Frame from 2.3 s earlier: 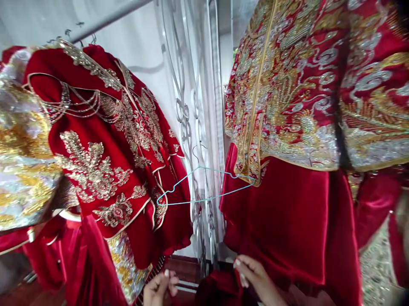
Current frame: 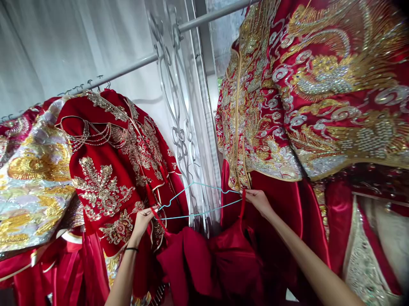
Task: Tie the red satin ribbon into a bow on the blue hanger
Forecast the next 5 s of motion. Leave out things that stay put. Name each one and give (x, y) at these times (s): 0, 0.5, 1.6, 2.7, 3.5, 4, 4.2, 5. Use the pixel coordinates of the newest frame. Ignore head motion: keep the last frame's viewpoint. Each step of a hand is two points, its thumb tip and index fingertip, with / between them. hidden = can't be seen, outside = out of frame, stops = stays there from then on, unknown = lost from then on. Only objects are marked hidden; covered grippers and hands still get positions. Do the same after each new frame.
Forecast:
dark red satin dress with straps: (210, 265) (207, 282) (214, 303) (218, 300) (205, 271) (208, 273) (210, 283) outside
left hand: (159, 212)/(158, 208) (169, 209)/(170, 206) (176, 280)/(170, 283) (159, 260)/(158, 252) (155, 209)/(155, 209) (162, 205)/(162, 210) (165, 204)/(166, 208) (168, 208)/(170, 213)
right hand: (241, 192)/(239, 192) (225, 192)/(225, 196) (248, 262)/(250, 263) (254, 237)/(254, 237) (248, 195)/(248, 196) (238, 198)/(246, 201) (234, 196)/(240, 198) (227, 195)/(228, 201)

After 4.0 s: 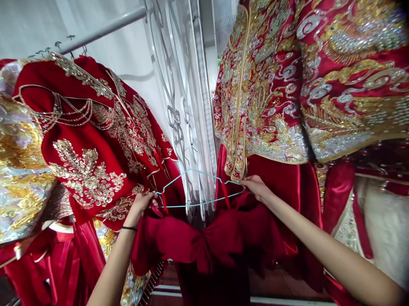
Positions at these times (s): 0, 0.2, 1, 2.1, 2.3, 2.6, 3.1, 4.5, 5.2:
dark red satin dress with straps: (206, 253) (209, 263) (212, 284) (214, 288) (216, 285) (217, 284) (210, 276) (210, 261) (211, 269)
left hand: (157, 192)/(157, 196) (161, 191)/(162, 195) (164, 195)/(166, 199) (143, 221)/(143, 224) (153, 213)/(150, 219) (156, 216)/(154, 221) (141, 208)/(138, 211) (163, 188)/(162, 191) (166, 191)/(165, 191)
right hand: (236, 182)/(243, 184) (232, 180)/(238, 182) (225, 179)/(226, 185) (252, 197)/(252, 192) (244, 196)/(247, 198) (246, 200)/(247, 205) (253, 189)/(252, 193) (238, 176)/(242, 179) (223, 183)/(220, 180)

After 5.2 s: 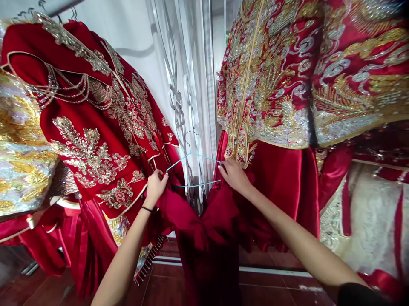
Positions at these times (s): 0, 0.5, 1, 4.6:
dark red satin dress with straps: (207, 240) (206, 237) (204, 242) (199, 263)
left hand: (167, 173)/(165, 173) (184, 236)/(182, 236) (172, 248)/(170, 249) unknown
right hand: (221, 166)/(219, 164) (228, 235)/(228, 233) (244, 254)/(245, 257) (248, 236)/(243, 234)

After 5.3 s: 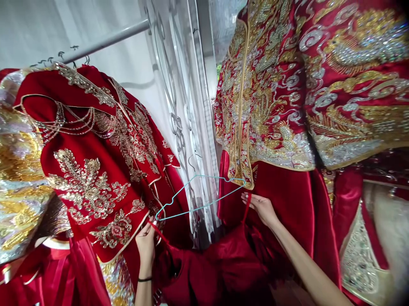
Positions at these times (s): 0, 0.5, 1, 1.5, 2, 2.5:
dark red satin dress with straps: (211, 274) (209, 264) (212, 273) (207, 279) (202, 286) (204, 287)
light blue wire hanger: (199, 192) (199, 192) (191, 192) (194, 197) (197, 200) (201, 200)
left hand: (156, 222)/(152, 216) (156, 213)/(155, 210) (143, 214)/(142, 212) (145, 213)/(144, 211) (148, 218)/(149, 215) (150, 216)/(151, 212)
right hand: (247, 196)/(244, 194) (249, 194)/(245, 193) (248, 189)/(244, 184) (233, 189)/(228, 186) (229, 196)/(230, 200) (227, 189)/(223, 190)

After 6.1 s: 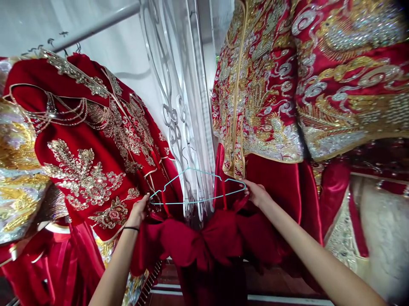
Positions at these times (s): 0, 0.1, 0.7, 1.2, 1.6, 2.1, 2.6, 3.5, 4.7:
dark red satin dress with straps: (204, 255) (205, 254) (205, 264) (203, 270) (205, 270) (203, 272) (202, 265) (203, 248) (208, 241)
left hand: (152, 194)/(150, 199) (152, 195)/(149, 200) (158, 190)/(159, 190) (160, 194)/(154, 191) (163, 198)/(156, 199) (157, 218)/(151, 217) (152, 220)/(150, 221) (150, 189)/(148, 191) (156, 189)/(156, 202)
right hand: (239, 180)/(244, 184) (239, 180)/(246, 184) (227, 175)/(232, 180) (222, 184)/(231, 182) (223, 191)/(234, 192) (230, 212)/(235, 212) (245, 199)/(245, 199) (235, 172)/(235, 176) (234, 173)/(239, 177)

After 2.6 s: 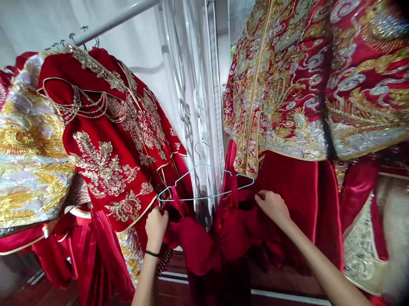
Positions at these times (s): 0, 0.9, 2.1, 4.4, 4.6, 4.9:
dark red satin dress with straps: (213, 253) (215, 238) (219, 232) hidden (213, 245) (213, 245)
left hand: (165, 210)/(162, 211) (162, 181)/(160, 182) (169, 181)/(169, 193) unknown
right hand: (256, 194)/(256, 195) (247, 167)/(246, 172) (246, 168)/(251, 173) unknown

